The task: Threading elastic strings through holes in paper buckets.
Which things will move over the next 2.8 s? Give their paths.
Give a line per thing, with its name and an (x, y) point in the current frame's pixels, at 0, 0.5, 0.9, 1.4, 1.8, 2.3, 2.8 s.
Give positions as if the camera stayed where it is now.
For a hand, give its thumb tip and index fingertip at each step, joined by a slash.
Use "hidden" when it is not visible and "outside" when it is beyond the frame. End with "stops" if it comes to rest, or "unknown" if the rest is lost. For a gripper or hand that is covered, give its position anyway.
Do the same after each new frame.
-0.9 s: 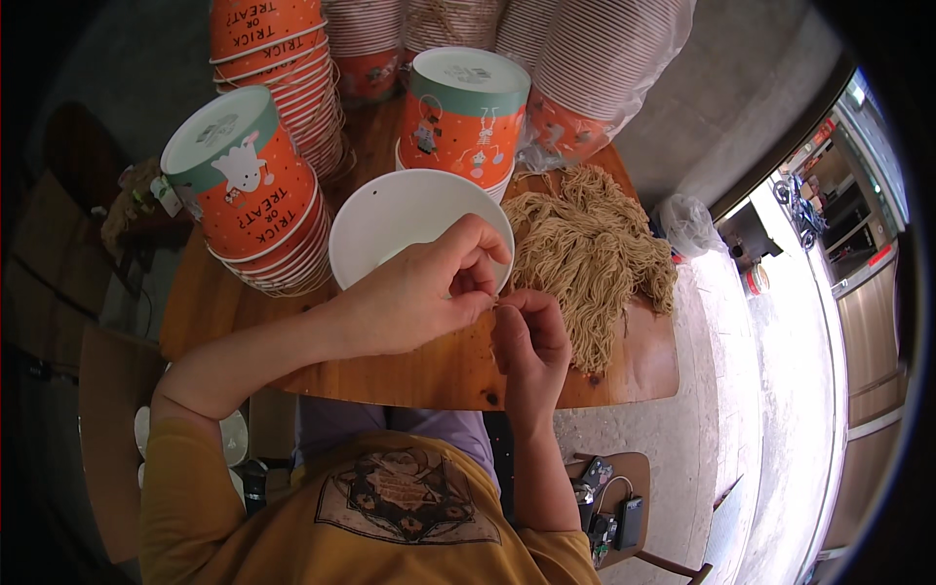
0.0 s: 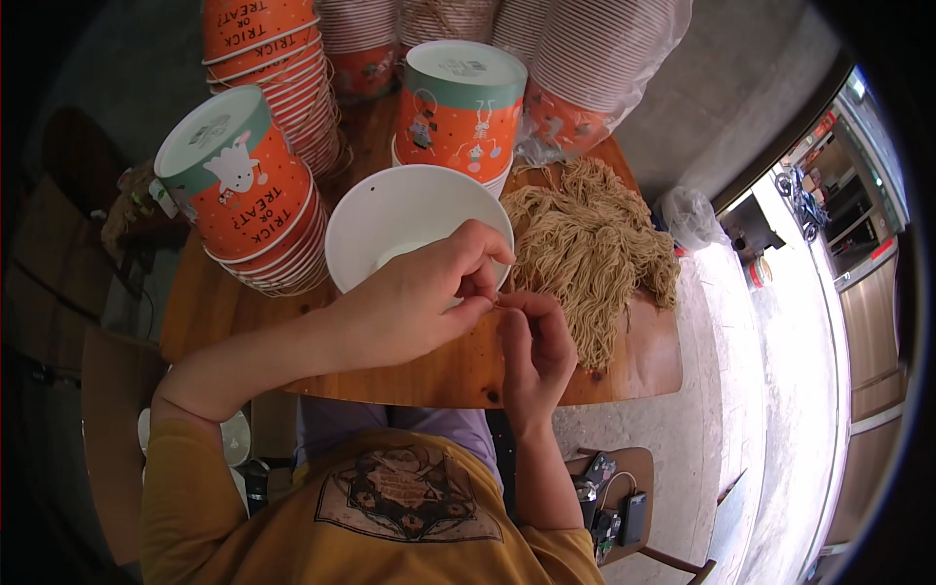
left hand: (482, 307)/(500, 259) (481, 309)/(502, 260) (480, 309)/(500, 260) (482, 307)/(509, 267) (474, 290)/(489, 277) (470, 290)/(476, 279) (468, 287)/(473, 279)
right hand: (500, 313)/(503, 304) (498, 318)/(505, 322) (497, 318)/(509, 310) (496, 314)/(505, 310) (504, 313)/(508, 307) (481, 316)/(507, 289) (495, 312)/(507, 310)

